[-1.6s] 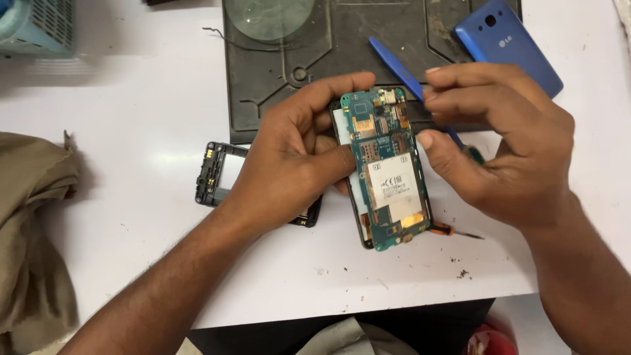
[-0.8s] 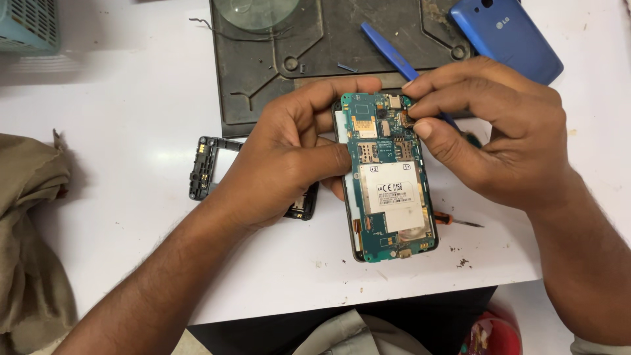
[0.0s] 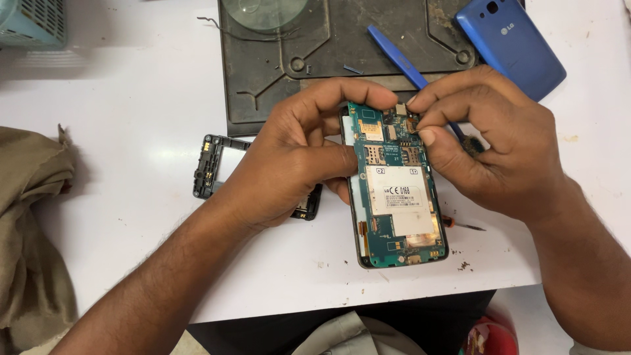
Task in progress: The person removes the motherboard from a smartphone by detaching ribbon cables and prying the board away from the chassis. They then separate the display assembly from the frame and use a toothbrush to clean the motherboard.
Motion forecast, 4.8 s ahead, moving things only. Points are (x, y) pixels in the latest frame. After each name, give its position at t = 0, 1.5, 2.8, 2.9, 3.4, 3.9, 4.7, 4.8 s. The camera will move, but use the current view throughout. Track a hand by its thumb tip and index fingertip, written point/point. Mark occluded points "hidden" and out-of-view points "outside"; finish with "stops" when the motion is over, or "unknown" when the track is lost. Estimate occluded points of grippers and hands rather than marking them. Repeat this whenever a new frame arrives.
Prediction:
green phone motherboard: (394, 184) (369, 199) (364, 189) (365, 188) (370, 193) (370, 205) (387, 163) (385, 152)
black phone front frame with touch glass: (390, 185) (366, 201) (362, 194) (363, 193) (369, 196) (370, 207) (384, 165) (383, 154)
left hand: (354, 161)/(388, 101) (338, 165)/(383, 100) (332, 149)/(376, 105) (332, 147)/(376, 103) (338, 154)/(381, 99) (342, 163)/(388, 100) (342, 135)/(373, 64) (342, 126)/(368, 53)
right hand: (422, 132)/(431, 124) (421, 143)/(424, 126) (420, 147)/(417, 133) (422, 143)/(418, 129) (437, 125)/(425, 113) (464, 108)/(440, 107) (477, 93)/(477, 61) (470, 93)/(477, 58)

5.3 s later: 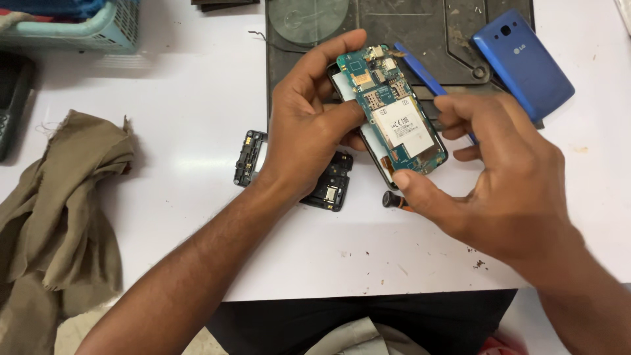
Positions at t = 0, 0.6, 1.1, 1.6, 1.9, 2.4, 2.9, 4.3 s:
green phone motherboard: (392, 110) (386, 112) (381, 115) (379, 116) (385, 112) (382, 111) (391, 123) (419, 180)
black phone front frame with touch glass: (382, 118) (372, 117) (368, 117) (368, 116) (370, 116) (373, 114) (378, 112) (350, 81)
white-backed LCD panel with orange ribbon: (369, 128) (363, 122) (364, 125) (365, 122) (368, 120) (374, 114) (379, 111) (353, 80)
orange and black screwdriver: (404, 202) (404, 202) (404, 202) (404, 202) (404, 202) (404, 202) (404, 202) (439, 225)
left hand: (361, 108)/(357, 32) (356, 104)/(337, 38) (355, 108)/(339, 47) (357, 105)/(340, 50) (356, 105)/(336, 47) (357, 105)/(333, 48) (357, 103)/(337, 54) (296, 62)/(287, 77)
right hand: (396, 179)/(442, 105) (383, 169)/(428, 117) (388, 163)/(399, 151) (395, 163)/(411, 141) (401, 167)/(427, 125) (408, 152)/(418, 145) (428, 140)/(441, 142) (461, 204)/(464, 197)

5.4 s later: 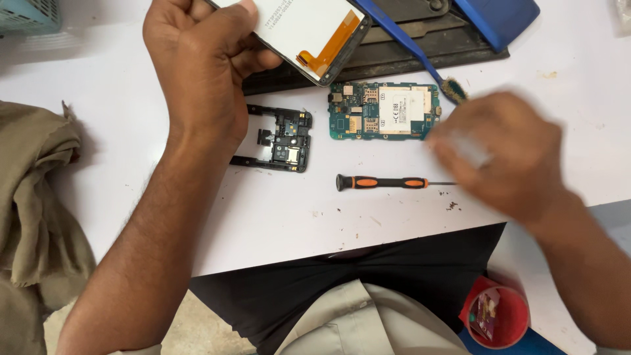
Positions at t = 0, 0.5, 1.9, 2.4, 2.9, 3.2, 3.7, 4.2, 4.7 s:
black phone front frame with touch glass: (301, 25) (297, 24) (369, 136) (377, 140) (381, 141) (383, 143) stops
white-backed LCD panel with orange ribbon: (303, 23) (298, 23) (371, 138) (377, 141) (381, 141) (383, 143) stops
blue toothbrush: (409, 45) (421, 18) (353, 3) stops
left hand: (242, 6)/(224, 11) (240, 10)/(225, 15) (356, 69)/(346, 67) (347, 55)/(346, 76) (344, 53)/(352, 69) (345, 55)/(353, 70) (348, 55)/(354, 75) (350, 63)/(352, 71) (344, 65)/(347, 58)
right hand: (427, 142)/(438, 128) (477, 49)/(476, 37) (407, 116)/(398, 130) (413, 118)/(408, 136) (419, 117)/(408, 133) (420, 118)/(412, 133) (424, 120)/(417, 137) (423, 120)/(423, 136) (421, 121)/(419, 133)

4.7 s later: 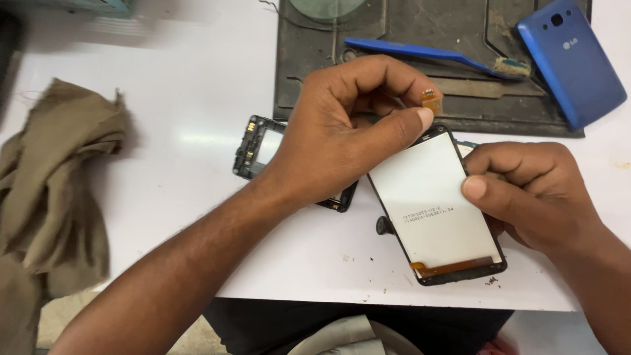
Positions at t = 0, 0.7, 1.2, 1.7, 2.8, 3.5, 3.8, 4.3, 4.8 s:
black phone front frame with touch glass: (434, 205) (439, 92) (439, 65) (434, 80) (433, 82) (463, 87) (476, 82) (475, 80) (481, 81)
white-backed LCD panel with orange ribbon: (434, 205) (439, 92) (439, 65) (435, 77) (432, 83) (462, 88) (476, 82) (475, 80) (481, 81)
left hand: (420, 122)/(423, 113) (392, 74)/(387, 25) (393, 60)/(388, 8) (406, 54)/outside (409, 60)/(412, 71) (389, 88)/(413, 73) (402, 145)/(422, 87) (420, 175)/(432, 136) (406, 170)/(428, 161)
right hand: (475, 184)/(467, 194) (431, 75)/(425, 88) (429, 51)/(423, 68) (470, 57)/(449, 73) (490, 67)/(459, 107) (513, 93)/(488, 114) (524, 84)/(494, 102) (532, 83)/(498, 94) (541, 83)/(503, 94)

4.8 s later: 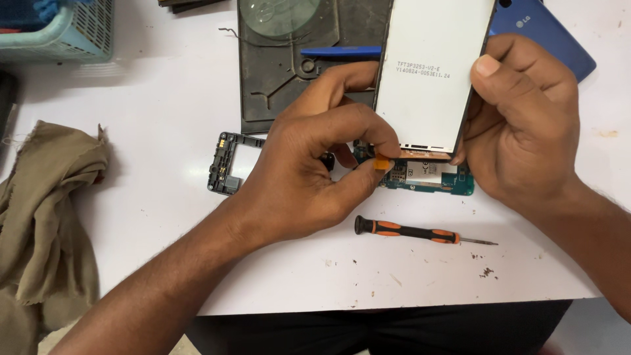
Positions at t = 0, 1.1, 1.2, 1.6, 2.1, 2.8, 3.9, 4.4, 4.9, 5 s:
black phone front frame with touch glass: (429, 71) (427, 87) (427, 87) (428, 86) (424, 86) (393, 87) (393, 104) stops
white-backed LCD panel with orange ribbon: (429, 71) (427, 87) (427, 87) (428, 86) (424, 86) (393, 87) (393, 102) stops
left hand: (374, 169)/(392, 156) (388, 181)/(401, 133) (387, 181)/(401, 131) (384, 180)/(401, 130) (386, 183)/(402, 134) (347, 87)/(376, 111) (355, 97)/(384, 115) stops
right hand: (489, 65)/(457, 81) (485, 102)/(473, 108) (486, 104)/(474, 110) (486, 100)/(469, 97) (481, 92)/(460, 101) (458, 78)/(423, 79) (402, 187)/(403, 163) (401, 183)/(402, 167) (408, 178)/(415, 164) (413, 176)/(419, 163)

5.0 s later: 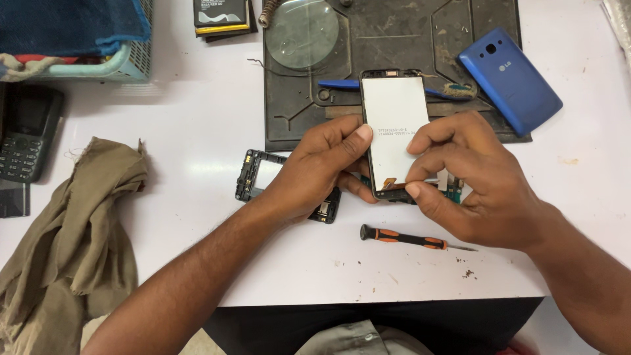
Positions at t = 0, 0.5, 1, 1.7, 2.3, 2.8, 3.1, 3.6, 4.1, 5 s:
black phone front frame with touch glass: (397, 135) (396, 133) (410, 140) (380, 150) (386, 142) (395, 149) (388, 142) (371, 131) (363, 129) (385, 150)
white-backed LCD panel with orange ribbon: (397, 134) (397, 131) (412, 136) (413, 144) (416, 150) (425, 161) (451, 157) (519, 181) (524, 191) (477, 196)
left hand: (367, 128)/(388, 143) (359, 113)/(396, 128) (372, 115)/(419, 128) (382, 143)/(405, 111) (395, 159)/(388, 94) (419, 181)/(398, 94) (403, 159)/(388, 90) (380, 141)/(371, 80) (344, 124)/(373, 77) (424, 213)/(377, 112)
right hand: (409, 194)/(414, 183) (413, 198)/(415, 184) (415, 208)/(423, 194) (447, 209)/(447, 199) (464, 194)/(459, 185) (419, 205)/(454, 169) (460, 199)/(464, 149) (611, 215)/(499, 167) (613, 230)/(495, 176) (556, 227)/(469, 198)

